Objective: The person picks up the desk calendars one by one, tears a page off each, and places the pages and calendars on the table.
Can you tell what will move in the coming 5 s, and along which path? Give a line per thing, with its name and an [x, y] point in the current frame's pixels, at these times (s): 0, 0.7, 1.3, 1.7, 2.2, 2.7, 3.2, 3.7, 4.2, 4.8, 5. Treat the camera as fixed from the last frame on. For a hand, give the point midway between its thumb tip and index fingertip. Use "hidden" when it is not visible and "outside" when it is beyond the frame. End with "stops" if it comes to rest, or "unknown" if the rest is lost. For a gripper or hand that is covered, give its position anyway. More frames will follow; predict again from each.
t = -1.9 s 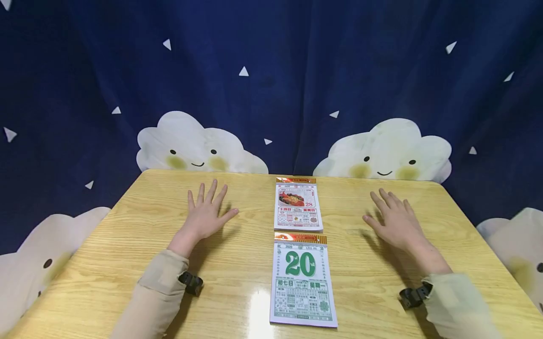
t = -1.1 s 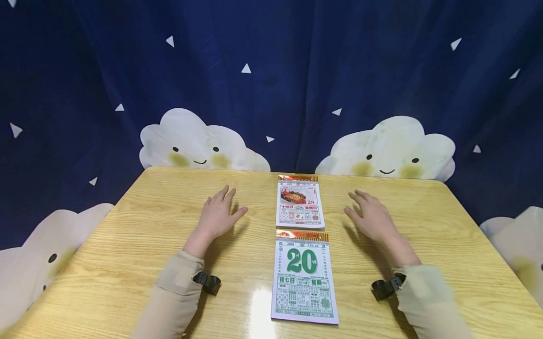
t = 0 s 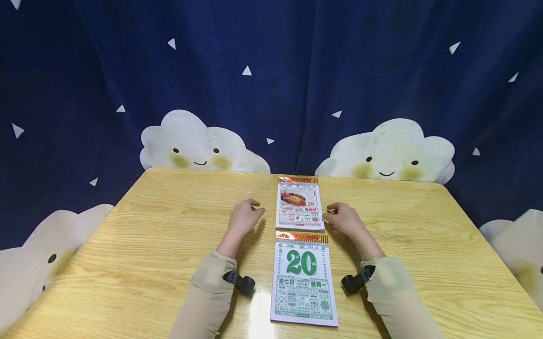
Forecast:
small tear-off calendar: [300, 203] [300, 203] [299, 203] [299, 195] [299, 190] [298, 191] [296, 191] stops
red 28 calendar page with food picture: [300, 206] [300, 206] [299, 206] [299, 198] [300, 193] [299, 194] stops
left hand: [264, 206] [279, 210] [279, 212] [281, 204] [279, 199] [274, 195] [271, 190] stops
right hand: [328, 211] [324, 212] [323, 212] [324, 204] [326, 198] [326, 196] [324, 195] [321, 194] [304, 210] [299, 228] [301, 225]

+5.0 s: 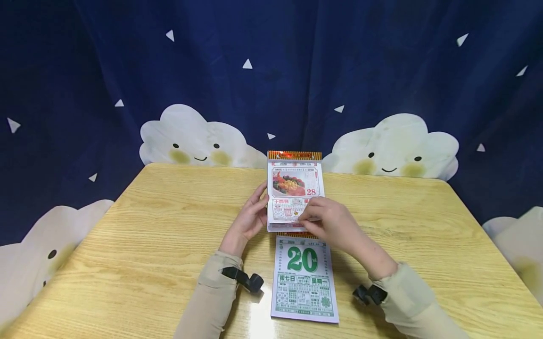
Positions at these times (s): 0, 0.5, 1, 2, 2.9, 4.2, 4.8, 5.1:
small tear-off calendar: [296, 191] [298, 193] [302, 194] [298, 194] [304, 199] [301, 191] stops
red 28 calendar page with food picture: [296, 192] [297, 186] [301, 181] [316, 168] [324, 171] [321, 177] [324, 176] [324, 181]
left hand: [272, 187] [274, 187] [277, 189] stops
right hand: [302, 223] [308, 209] [319, 180] [341, 163] [334, 153] [342, 161] [336, 157] [339, 162]

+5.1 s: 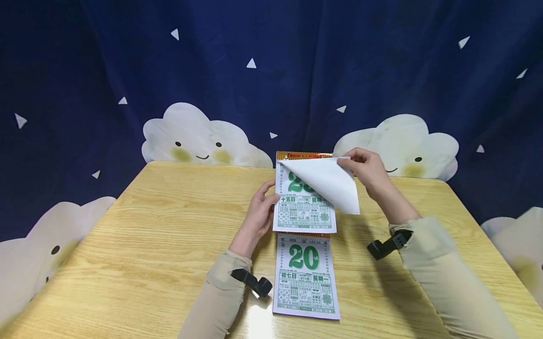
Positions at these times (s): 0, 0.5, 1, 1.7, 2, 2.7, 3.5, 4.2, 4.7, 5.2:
small tear-off calendar: [305, 192] [309, 193] [311, 197] [300, 193] [305, 198] [305, 198] [288, 195] [281, 192] [269, 185] [271, 187]
red 28 calendar page with food picture: [327, 180] [339, 178] [332, 183] [320, 189] [333, 186] [338, 178] [340, 165] [355, 154] [371, 154] [363, 164]
left hand: [282, 187] [286, 187] [288, 190] [278, 182] [284, 183] [281, 183] [267, 180] [259, 178] [248, 172] [253, 175]
right hand: [341, 161] [350, 158] [344, 164] [335, 177] [346, 165] [359, 160] [374, 148] [398, 144] [410, 145] [396, 153]

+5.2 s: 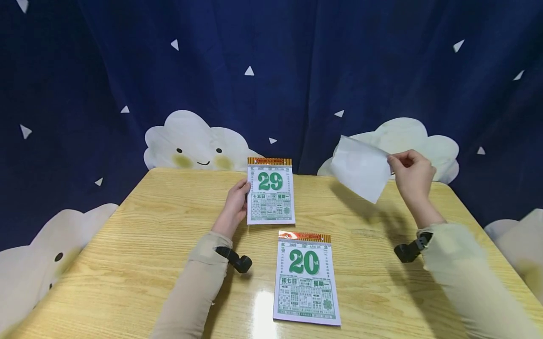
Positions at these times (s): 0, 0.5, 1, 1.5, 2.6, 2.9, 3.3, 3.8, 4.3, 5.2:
small tear-off calendar: [271, 191] [279, 193] [283, 196] [283, 197] [288, 198] stops
large tear-off calendar: [305, 277] [305, 277] [305, 277] [305, 277] [305, 277] [305, 277] [305, 277] [305, 277] [305, 277] [304, 262]
red 28 calendar page with food picture: [361, 168] [362, 172] [347, 180] [346, 191] [345, 199] stops
green 20 calendar page: [305, 281] [305, 281] [305, 281] [305, 281] [305, 281] [305, 281] [305, 281] [305, 281] [305, 281] [304, 266]
left hand: [252, 179] [263, 181] [269, 184] [269, 185] [270, 194] [269, 194] [265, 199] [260, 212] [274, 241] [282, 239]
right hand: [393, 156] [380, 163] [359, 182] [340, 206] [328, 218] [328, 215] [335, 215] [340, 230] [336, 252] [332, 247]

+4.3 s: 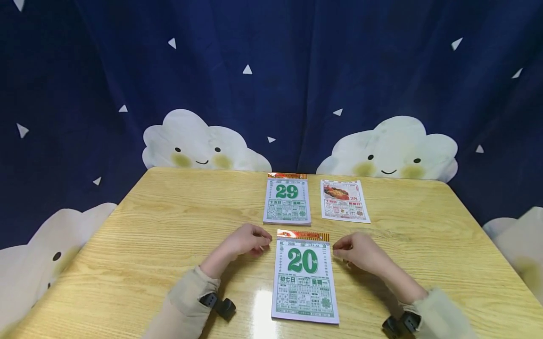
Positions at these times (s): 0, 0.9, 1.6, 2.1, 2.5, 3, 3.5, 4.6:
large tear-off calendar: [304, 276] [302, 261] [302, 238] [303, 230] stops
green 20 calendar page: [304, 280] [302, 265] [302, 243] [303, 235] [304, 235] [303, 235] [301, 230] [305, 223]
left hand: [273, 240] [281, 238] [276, 217] [275, 208] stops
right hand: [334, 251] [330, 246] [333, 223] [335, 213] [314, 231] [292, 278] [297, 265] [314, 221]

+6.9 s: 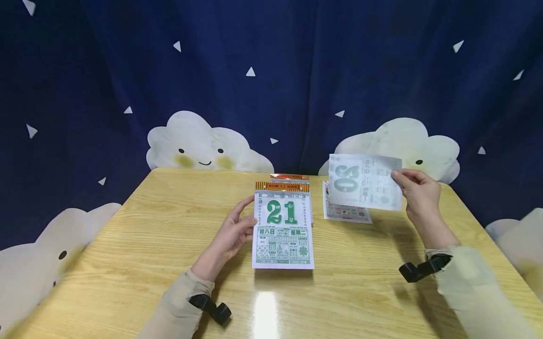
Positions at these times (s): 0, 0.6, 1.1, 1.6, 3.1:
large tear-off calendar: [283, 225] [283, 233] [284, 246] [285, 255] [284, 261]
green 20 calendar page: [365, 182] [374, 186] [378, 190] [380, 192] [370, 220]
left hand: [257, 208] [259, 215] [263, 225] [266, 232] [264, 241]
right hand: [396, 171] [404, 173] [407, 177] [409, 180] [385, 210]

